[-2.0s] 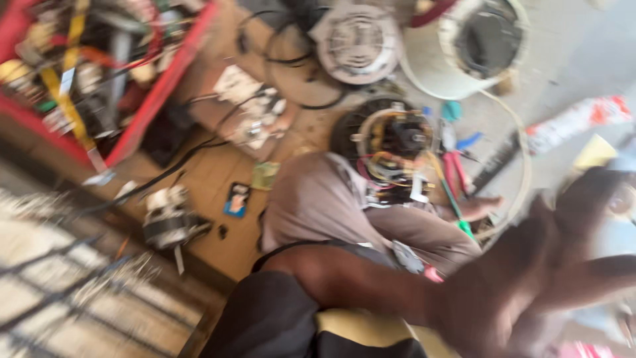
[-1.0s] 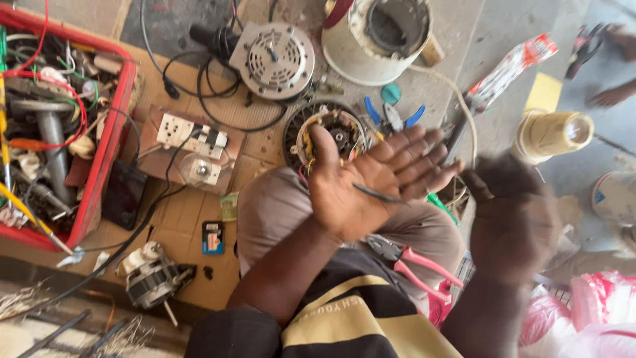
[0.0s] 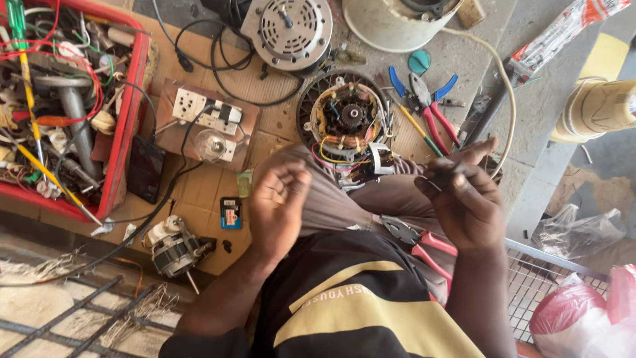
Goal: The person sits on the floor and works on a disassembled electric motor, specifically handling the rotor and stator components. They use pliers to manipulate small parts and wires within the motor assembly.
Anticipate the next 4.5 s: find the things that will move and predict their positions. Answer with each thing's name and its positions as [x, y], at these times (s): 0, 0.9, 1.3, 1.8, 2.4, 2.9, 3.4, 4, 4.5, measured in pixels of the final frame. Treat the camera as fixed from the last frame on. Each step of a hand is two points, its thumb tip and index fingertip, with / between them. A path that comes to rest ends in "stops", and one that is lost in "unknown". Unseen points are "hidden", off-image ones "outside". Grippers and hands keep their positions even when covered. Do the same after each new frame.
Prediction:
silver metal motor end bracket: [372, 162] [371, 170] [379, 181] [396, 193] [403, 185] [402, 182] [401, 181] [396, 182] [407, 185]
small thin dark strip: [431, 182] [395, 189] [409, 199] [425, 207] hidden hidden hidden hidden hidden
left hand: [310, 180]/[309, 169] [374, 203]/[362, 172] [378, 203]/[375, 181] [378, 187]/[376, 163] [397, 203]/[398, 156] [402, 204]/[400, 154] [400, 199]/[397, 151] [394, 202]/[388, 154] [409, 207]/[405, 165]
right hand: [458, 180]/[455, 172] [415, 189]/[410, 181] [437, 199]/[430, 193] [448, 216]/[447, 206] [426, 222]/[423, 207] [426, 222]/[424, 204] [420, 223]/[416, 204] [434, 219]/[443, 168] [432, 216]/[428, 179]

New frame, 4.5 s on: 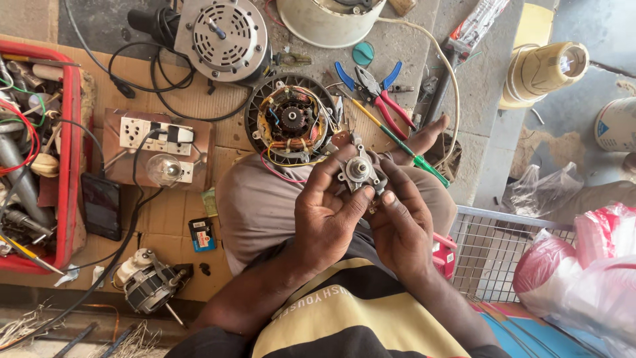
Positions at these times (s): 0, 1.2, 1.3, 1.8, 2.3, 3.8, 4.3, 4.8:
silver metal motor end bracket: [359, 172] [351, 172] [350, 174] [337, 176] stops
left hand: [367, 193]/[354, 152] [355, 189]/[351, 154] [352, 194]/[349, 155] [327, 186]/[331, 150] [321, 184]/[329, 148] [318, 175]/[321, 151] [312, 163]/[320, 153] [320, 166]/[324, 151]
right hand: [391, 198]/[384, 163] [379, 208]/[376, 159] [388, 213]/[383, 162] [354, 228]/[359, 184] [336, 231]/[340, 185] [360, 200]/[334, 184] [359, 204]/[337, 196] [368, 214]/[354, 192]

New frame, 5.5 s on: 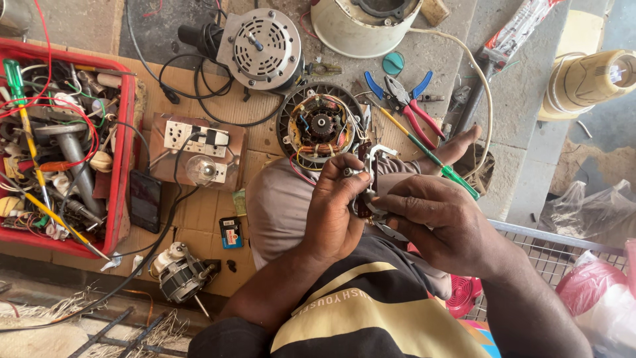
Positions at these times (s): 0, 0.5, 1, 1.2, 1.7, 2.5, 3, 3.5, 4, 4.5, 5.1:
silver metal motor end bracket: [368, 180] [363, 185] [353, 188] [355, 189] [354, 193] [353, 193] [385, 179] [388, 175] stops
left hand: [361, 176]/[355, 163] [350, 180]/[350, 165] [341, 181]/[346, 168] [342, 177]/[350, 167] [350, 178]/[363, 166] [347, 175]/[360, 166] [382, 195]/[392, 158] [387, 191]/[390, 152] [391, 182]/[389, 150] [395, 189]/[392, 151] [394, 190]/[391, 155]
right hand: [391, 224]/[375, 203] [394, 224]/[376, 204] [399, 184]/[386, 170] [382, 195]/[375, 179] [367, 205]/[368, 183] [373, 193]/[368, 173] [414, 189]/[404, 171] [412, 171]/[404, 165] [430, 171]/[415, 162] [420, 180]/[411, 167] [412, 187]/[408, 169]

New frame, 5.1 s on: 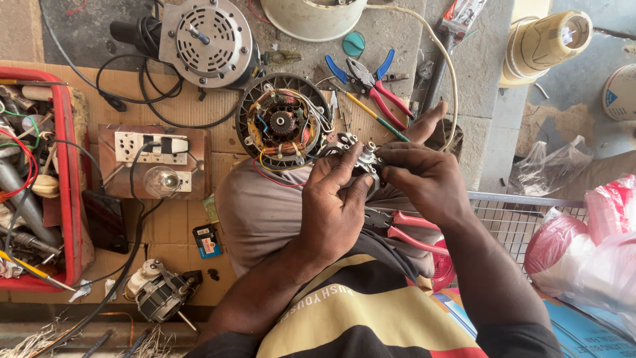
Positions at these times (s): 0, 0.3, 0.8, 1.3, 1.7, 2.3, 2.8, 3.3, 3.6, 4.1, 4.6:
silver metal motor end bracket: [364, 162] [360, 159] [361, 159] [361, 159] [361, 159] [362, 165] [351, 173] stops
small thin dark strip: hidden hidden hidden hidden hidden [395, 159] [388, 175] hidden hidden hidden hidden
left hand: [370, 179]/[362, 143] [370, 179]/[363, 144] [369, 180]/[363, 146] [368, 180]/[363, 145] [367, 180]/[364, 147] [360, 185]/[359, 149] [353, 217]/[347, 156] [357, 214]/[345, 150] [351, 208]/[346, 153] [353, 208]/[347, 158] [347, 204]/[344, 153]
right hand: [387, 172]/[381, 154] [385, 169]/[380, 153] [384, 170]/[378, 155] [383, 174]/[377, 156] [382, 170]/[377, 155] [413, 163]/[402, 147] [400, 183]/[393, 166] [376, 199]/[365, 181] [378, 206]/[363, 185] [372, 205]/[358, 188] [370, 205]/[363, 185]

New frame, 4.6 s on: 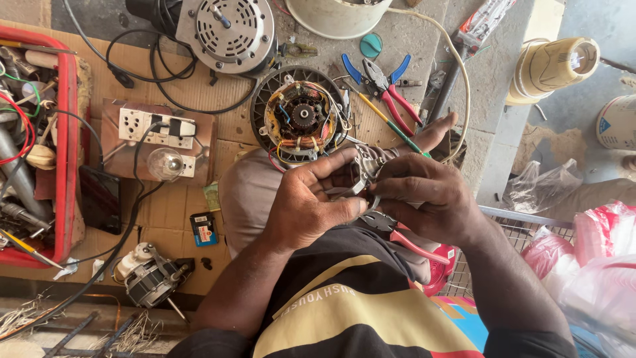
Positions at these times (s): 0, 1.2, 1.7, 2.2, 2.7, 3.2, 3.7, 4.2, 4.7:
silver metal motor end bracket: [364, 174] [368, 175] [367, 173] [364, 167] [364, 166] [358, 165] [359, 161] [346, 163] [347, 161]
left hand: [359, 205]/[358, 154] [368, 208]/[366, 156] [367, 207]/[364, 155] [370, 192]/[356, 151] [366, 191]/[354, 153] [358, 188]/[347, 150] [353, 176]/[345, 144] [338, 170]/[346, 142] [333, 160]/[344, 140]
right hand: [381, 208]/[377, 188] [389, 196]/[386, 180] [386, 187]/[382, 176] [384, 199]/[379, 184] [376, 205]/[375, 185] [400, 188]/[400, 183] [401, 193]/[394, 177] [375, 197]/[375, 175] [362, 204]/[348, 170]

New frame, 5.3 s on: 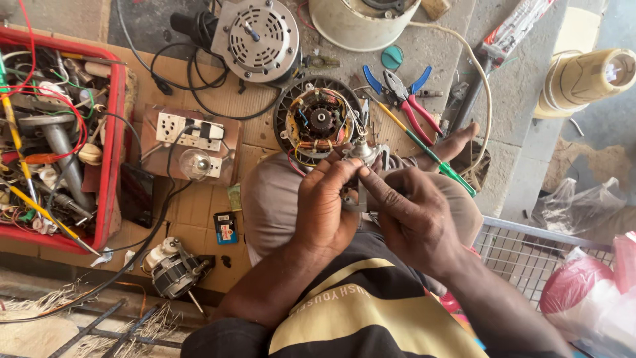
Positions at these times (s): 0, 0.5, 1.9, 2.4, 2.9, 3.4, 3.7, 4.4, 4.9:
silver metal motor end bracket: [363, 164] [369, 165] [375, 169] [366, 168] [353, 169] [354, 169] [365, 172] [385, 177] [385, 180]
left hand: [351, 162]/[355, 150] [363, 166]/[361, 146] [364, 180]/[360, 155] [349, 173]/[354, 153] [331, 163]/[351, 158] [333, 167]/[348, 162] [338, 166]/[350, 156] [382, 203]/[379, 167] [386, 215]/[379, 166]
right hand: [386, 209]/[364, 172] [403, 203]/[388, 172] [401, 179]/[392, 171] [401, 173]/[396, 165] [360, 217]/[369, 176] [363, 220]/[373, 166] [411, 191]/[383, 168] [438, 197]/[432, 182] [445, 188]/[440, 178]

